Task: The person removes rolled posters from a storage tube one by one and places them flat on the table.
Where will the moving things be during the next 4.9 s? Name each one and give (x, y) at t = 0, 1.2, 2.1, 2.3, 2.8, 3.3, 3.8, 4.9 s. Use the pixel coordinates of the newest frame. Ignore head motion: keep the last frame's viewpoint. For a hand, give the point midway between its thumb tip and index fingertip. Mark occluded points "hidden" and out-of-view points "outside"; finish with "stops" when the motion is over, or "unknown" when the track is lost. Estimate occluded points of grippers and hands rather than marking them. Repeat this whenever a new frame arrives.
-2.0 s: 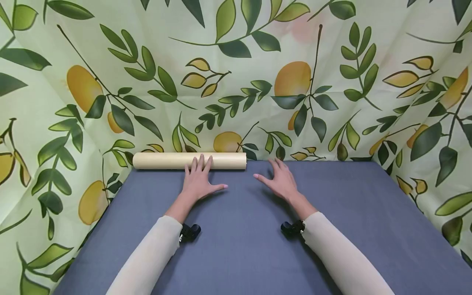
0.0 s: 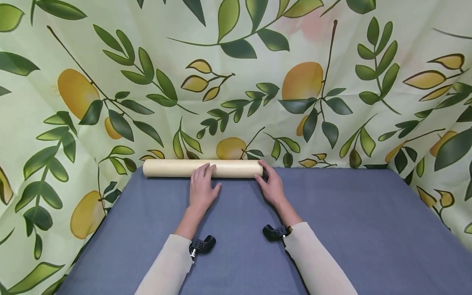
tan cardboard poster tube: (203, 169) (209, 172) (221, 177) (224, 178) (228, 178) (234, 180) (240, 180) (252, 177)
left hand: (219, 175) (221, 172) (234, 177) (236, 178) (235, 178) (240, 179) (245, 179) (257, 176)
right hand: (259, 169) (267, 171) (267, 176) (265, 179) (270, 181) (278, 182) (283, 181) (314, 172)

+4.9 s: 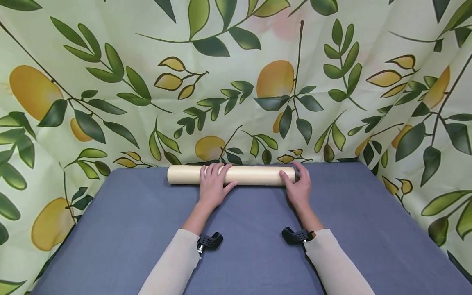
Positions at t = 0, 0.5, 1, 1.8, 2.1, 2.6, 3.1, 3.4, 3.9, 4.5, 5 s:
tan cardboard poster tube: (232, 175) (231, 175) (231, 175) (229, 175) (226, 175) (217, 174) (215, 173) (214, 173) (213, 173) (213, 173) (207, 172)
right hand: (290, 168) (295, 173) (293, 178) (291, 179) (292, 180) (296, 177) (304, 176) (311, 175) (320, 174) (328, 173) (330, 173)

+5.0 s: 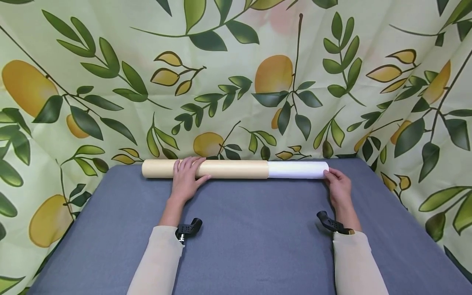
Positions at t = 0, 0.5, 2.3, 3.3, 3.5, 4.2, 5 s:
white-backed purple group photo poster: (297, 170) (303, 171) (318, 149) (252, 169) (248, 171) (246, 163) (252, 164)
left hand: (209, 168) (207, 167) (207, 161) (253, 174) (252, 172) (247, 162) (250, 159)
right hand: (329, 169) (342, 169) (382, 146) (304, 146) (299, 146) (286, 144) (267, 154)

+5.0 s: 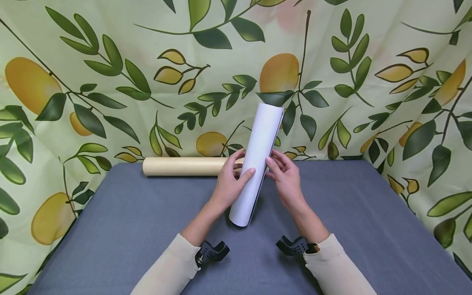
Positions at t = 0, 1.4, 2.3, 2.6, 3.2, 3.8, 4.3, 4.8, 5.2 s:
white-backed purple group photo poster: (256, 165) (246, 153) (255, 155) (254, 159) (255, 168) (236, 179) (237, 169) (256, 167) (261, 165)
left hand: (253, 160) (232, 148) (218, 144) (231, 148) (239, 146) (245, 163) (218, 149) (232, 157) (236, 158)
right hand: (271, 154) (270, 154) (293, 147) (285, 150) (276, 155) (254, 169) (267, 169) (270, 176) (282, 164)

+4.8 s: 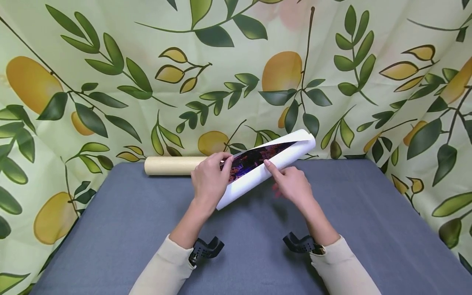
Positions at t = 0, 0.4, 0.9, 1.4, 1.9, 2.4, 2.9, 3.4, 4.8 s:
white-backed purple group photo poster: (258, 166) (264, 164) (262, 163) (255, 162) (256, 160) (255, 161) (256, 163) (254, 167) (238, 221)
left hand: (234, 157) (238, 157) (237, 158) (221, 143) (220, 149) (222, 155) (223, 157) (224, 162) (210, 202)
right hand: (273, 175) (285, 163) (289, 157) (289, 153) (296, 151) (292, 155) (294, 157) (291, 161) (272, 203)

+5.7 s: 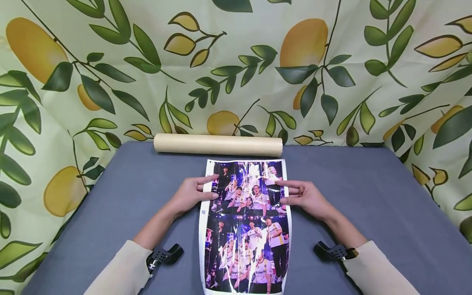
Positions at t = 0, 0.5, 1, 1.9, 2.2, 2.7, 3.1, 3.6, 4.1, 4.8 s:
white-backed purple group photo poster: (246, 216) (246, 215) (247, 217) (248, 227) (248, 226) (244, 221) (242, 219) (239, 206) (241, 194) (242, 193)
left hand: (219, 187) (220, 187) (221, 186) (218, 183) (218, 184) (220, 182) (217, 185) (217, 176) (216, 166) (217, 166)
right hand: (281, 193) (283, 190) (284, 188) (283, 189) (284, 188) (281, 185) (279, 185) (274, 179) (274, 169) (275, 179)

